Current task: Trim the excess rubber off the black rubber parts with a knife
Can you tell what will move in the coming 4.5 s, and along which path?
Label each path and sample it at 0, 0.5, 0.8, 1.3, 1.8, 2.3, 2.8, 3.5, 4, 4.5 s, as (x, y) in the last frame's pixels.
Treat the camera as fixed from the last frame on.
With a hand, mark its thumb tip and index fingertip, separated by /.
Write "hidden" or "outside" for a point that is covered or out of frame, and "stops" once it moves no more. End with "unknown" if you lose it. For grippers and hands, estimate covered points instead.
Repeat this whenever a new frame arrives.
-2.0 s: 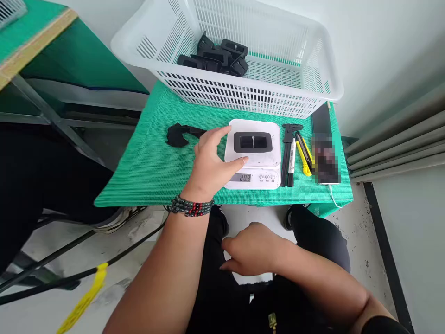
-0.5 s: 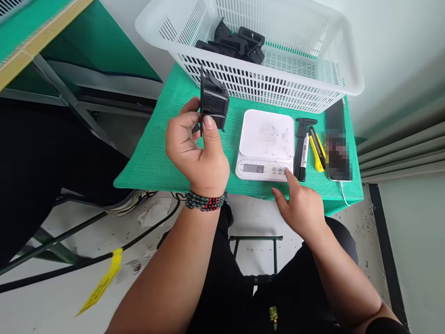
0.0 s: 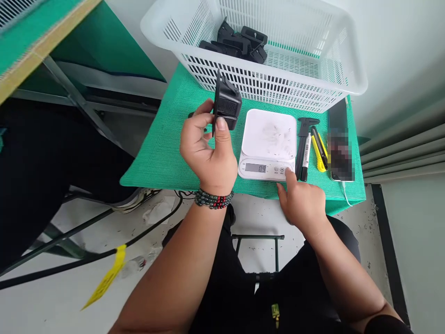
black rubber part: (227, 102) (261, 128) (269, 136) stops
left hand: (222, 122)/(220, 119) (256, 138)/(258, 137) (261, 150)/(269, 144) (247, 134)/(250, 133) (243, 133)/(247, 134) (245, 133)/(251, 136) (242, 131)/(251, 134) (245, 131)/(253, 133) (246, 131)/(254, 134) (248, 133)/(256, 135)
right hand: (281, 186)/(288, 171) (279, 185)/(289, 171) (256, 212)/(253, 205) (252, 216)/(251, 213) (248, 223)/(248, 218) (251, 217)/(249, 214) (250, 214)/(248, 212) (250, 213)/(250, 211) stops

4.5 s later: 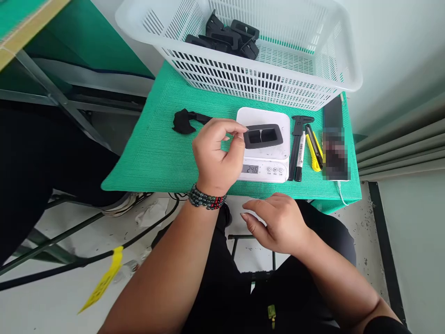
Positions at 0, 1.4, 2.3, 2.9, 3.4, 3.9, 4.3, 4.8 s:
black rubber part: (263, 135) (261, 144) (268, 143) (277, 138) (283, 144) (280, 146) (271, 146) (270, 143)
left hand: (238, 133)/(246, 134) (261, 145)/(259, 151) (267, 143)/(268, 140) (276, 137)/(276, 138) (277, 143)/(281, 144) (274, 145)/(277, 147) (266, 144)/(270, 144) (269, 142)/(269, 145)
right hand: (242, 216)/(242, 212) (296, 172)/(301, 172) (295, 173)/(300, 174) (293, 172)/(300, 176) (297, 171)/(302, 179) (294, 162)/(299, 168) (291, 158)/(297, 164) (290, 156)/(294, 164)

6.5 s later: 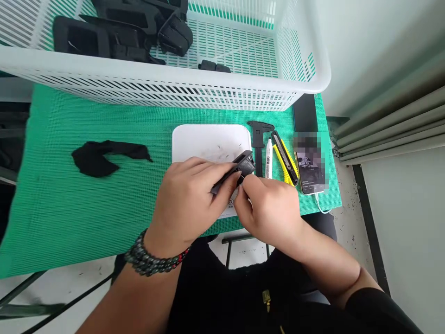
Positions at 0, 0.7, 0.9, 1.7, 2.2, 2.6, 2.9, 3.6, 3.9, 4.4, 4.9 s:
black rubber part: (235, 171) (245, 167) (243, 168) (224, 171) (223, 167) (209, 171) (211, 176) (210, 179) (210, 178) (208, 178) (206, 172)
left hand: (237, 173)/(241, 170) (245, 171)/(248, 169) (242, 172)/(247, 164) (224, 177)/(228, 163) (208, 171)/(218, 158) (195, 171)/(206, 156) (196, 174)/(211, 161) (207, 175)/(220, 168) (205, 175)/(218, 168) (208, 175)/(216, 166) (210, 172)/(216, 158)
right hand: (245, 186)/(248, 201) (252, 180)/(256, 197) (250, 181)/(254, 199) (237, 186)/(240, 191) (213, 193)/(219, 191) (215, 198)/(206, 200) (216, 199)/(214, 200) (211, 209)/(208, 214) (214, 208)/(207, 214) (208, 203)/(209, 204) (211, 209)/(213, 219)

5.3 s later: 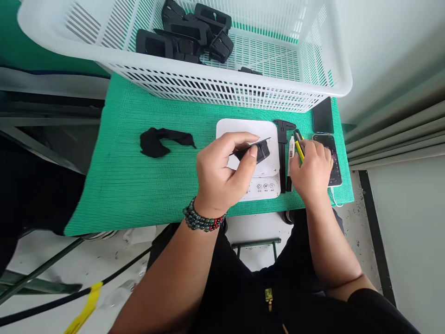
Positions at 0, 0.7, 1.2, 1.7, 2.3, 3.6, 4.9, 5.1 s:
black rubber part: (253, 151) (253, 151) (242, 146) (230, 140) (229, 138) (230, 138) (224, 139) (222, 140)
yellow and black utility knife: (301, 152) (298, 154) (280, 164) (266, 179) (269, 176) (264, 160) (255, 156) (250, 159)
left hand: (255, 148)/(261, 141) (259, 149)/(263, 140) (244, 141)/(245, 133) (227, 131)/(226, 126) (224, 137)/(226, 124) (229, 138)/(231, 124) (227, 141)/(222, 126) (230, 141)/(219, 128)
right hand: (299, 154)/(298, 144) (301, 162)/(301, 147) (266, 156)/(269, 152) (270, 169)/(261, 153) (272, 155)/(259, 161) (256, 177)/(250, 161) (261, 170)/(254, 176) (257, 173)/(257, 180)

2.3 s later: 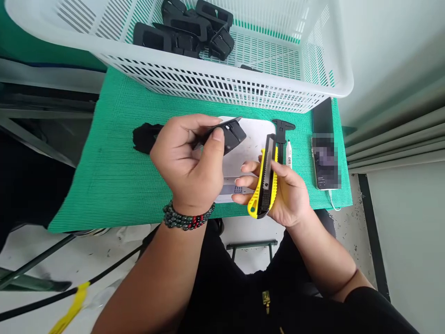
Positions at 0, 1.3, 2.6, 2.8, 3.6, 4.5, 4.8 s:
black rubber part: (225, 135) (225, 136) (218, 136) (217, 137) (216, 141) (213, 140) (216, 144)
yellow and black utility knife: (265, 177) (258, 160) (248, 157) (243, 160) (252, 155) (255, 151) (258, 150)
left hand: (219, 134)/(221, 121) (224, 135)/(227, 121) (221, 138)/(217, 123) (224, 139)/(214, 125) (223, 145)/(212, 132) (218, 145)/(205, 131) (220, 151)/(206, 139)
right hand: (269, 155)/(255, 161) (251, 177)/(245, 160) (256, 170)/(249, 176) (252, 173)/(253, 181) (258, 169)/(263, 179) (263, 166)/(269, 177) (262, 160)/(272, 175)

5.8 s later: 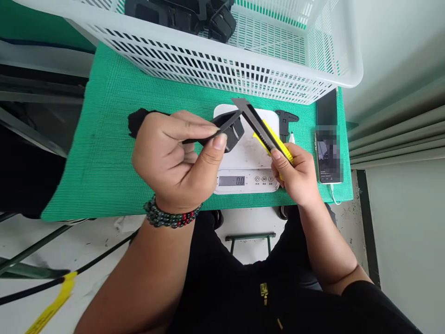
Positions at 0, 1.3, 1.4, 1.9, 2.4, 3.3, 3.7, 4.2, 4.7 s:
black rubber part: (221, 132) (226, 132) (229, 133) (230, 136) (231, 136) (218, 112) (229, 122) (243, 141) (241, 147)
yellow and black utility knife: (268, 138) (269, 139) (275, 138) (274, 135) (275, 133) (272, 135) (270, 141) (284, 133) (281, 135)
left hand: (227, 139)/(220, 135) (245, 156)/(207, 109) (244, 151)/(212, 112) (230, 147)/(213, 106) (232, 152)/(212, 108) (238, 162)/(193, 78) (242, 167)/(179, 87) (240, 177)/(210, 106) (247, 180)/(229, 116)
right hand: (269, 147)/(277, 164) (275, 153)/(284, 169) (279, 150)/(287, 166) (281, 148)/(286, 164) (282, 151)/(285, 165) (279, 154)/(281, 165) (277, 162)/(279, 170) (286, 145)/(292, 161) (283, 144)/(293, 163)

